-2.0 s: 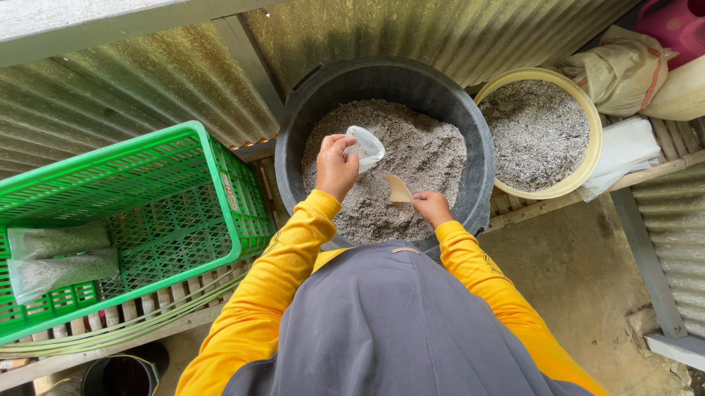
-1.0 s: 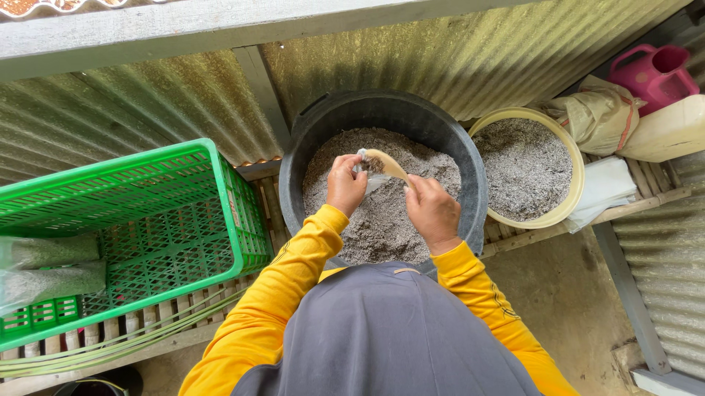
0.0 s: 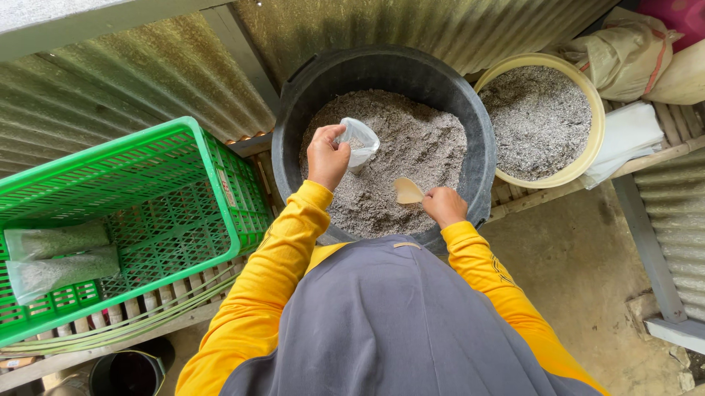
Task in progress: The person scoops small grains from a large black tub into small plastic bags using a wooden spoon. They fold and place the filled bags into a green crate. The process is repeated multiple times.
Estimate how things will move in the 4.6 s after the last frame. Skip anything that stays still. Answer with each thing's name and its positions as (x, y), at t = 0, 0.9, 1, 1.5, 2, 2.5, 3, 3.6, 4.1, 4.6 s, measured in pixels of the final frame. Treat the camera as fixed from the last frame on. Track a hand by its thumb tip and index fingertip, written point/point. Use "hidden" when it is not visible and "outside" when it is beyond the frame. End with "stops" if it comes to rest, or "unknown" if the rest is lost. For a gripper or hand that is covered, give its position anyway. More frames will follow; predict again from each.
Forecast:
wooden spoon: (410, 192) (415, 138) (400, 136) (385, 131) (429, 151) (381, 184) (426, 151) (447, 133) (426, 161) (411, 180)
small clear plastic bag: (358, 143) (365, 143) (365, 144) (353, 142) (353, 140) (349, 122) (355, 135) (356, 142) stops
left hand: (346, 144)/(345, 126) (351, 148)/(353, 127) (353, 148)/(354, 127) (339, 139)/(337, 121) (341, 138)/(340, 116) (341, 124)/(334, 102) (345, 134)/(343, 111) (347, 144)/(344, 122) stops
right hand: (426, 200)/(425, 197) (439, 157)/(433, 149) (426, 153)/(421, 144) (408, 163)/(410, 144) (438, 171)/(440, 154) (403, 186)/(396, 182) (438, 168)/(442, 153) (447, 160)/(453, 154) (436, 183)/(438, 173) (424, 193)/(426, 186)

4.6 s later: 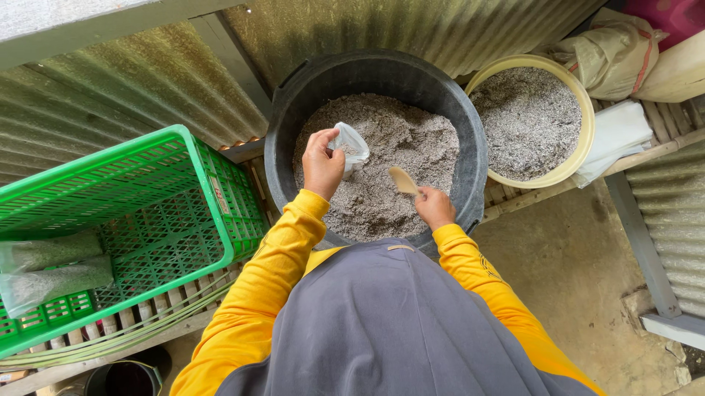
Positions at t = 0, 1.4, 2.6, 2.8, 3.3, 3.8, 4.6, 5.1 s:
wooden spoon: (405, 183) (367, 138) (414, 165) (392, 145) (368, 139) (421, 195) (399, 152) (372, 138)
right hand: (418, 195)/(420, 189) (388, 171)/(389, 149) (434, 187)/(429, 175) (413, 172)/(410, 155) (393, 170)/(391, 149) (434, 207)/(435, 199) (421, 179)/(415, 164) (393, 172)/(393, 150)

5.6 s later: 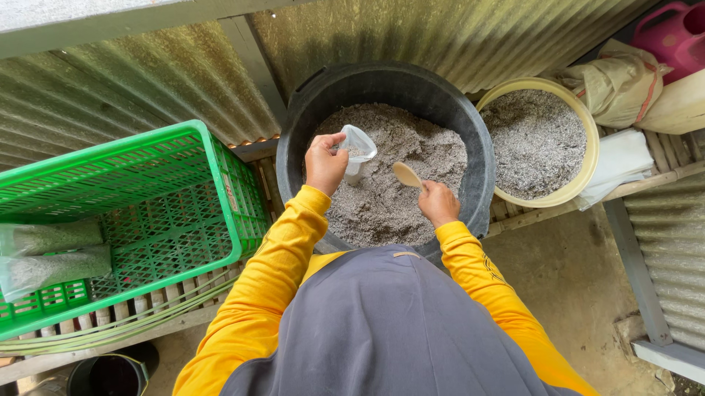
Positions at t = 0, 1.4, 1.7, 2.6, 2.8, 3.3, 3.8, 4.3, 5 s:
wooden spoon: (409, 176) (379, 145) (416, 134) (406, 189) (414, 173) (375, 146) (415, 183) (402, 192) (404, 177)
left hand: (344, 150)/(345, 135) (354, 150)/(353, 136) (329, 151)/(330, 134) (344, 151)/(343, 135) (347, 152)/(345, 136) (353, 153)/(351, 137) (349, 154)/(348, 137) stops
right hand: (422, 190)/(422, 181) (399, 177)/(398, 156) (431, 173)/(436, 152) (420, 207)/(417, 198) (430, 195)/(426, 183) (392, 179)/(394, 158) (431, 197)/(431, 186) (417, 201)/(416, 198) (423, 192)/(421, 186)

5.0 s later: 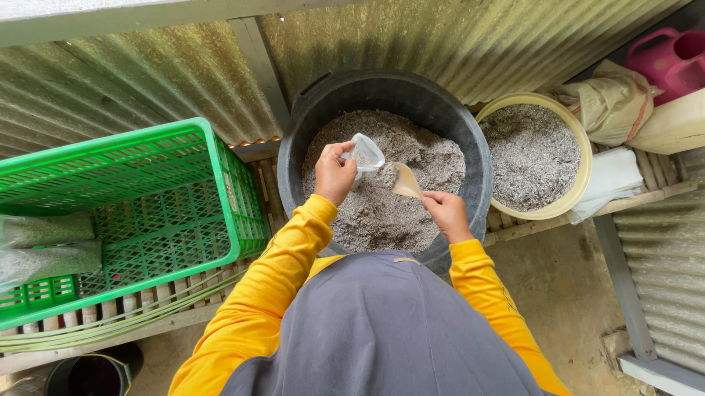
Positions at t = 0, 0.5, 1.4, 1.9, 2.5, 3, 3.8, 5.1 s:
wooden spoon: (407, 184) (396, 153) (376, 130) (412, 161) (414, 223) (420, 223) (404, 204) (428, 181)
small clear plastic bag: (366, 155) (373, 153) (368, 168) (377, 164) (377, 166) (362, 165) stops
left hand: (352, 160)/(355, 144) (362, 158)/(364, 143) (353, 161)/(357, 148) (366, 164)/(368, 149) (366, 166)/(370, 151) (352, 162)/(350, 150) (353, 163)/(350, 151) (346, 161)/(346, 144)
right hand: (425, 199)/(423, 193) (420, 174)/(419, 161) (387, 161)/(390, 167) (428, 181)/(426, 183) (430, 232)/(432, 234) (434, 220)/(434, 221) (418, 212)/(417, 211) (439, 198)/(443, 188)

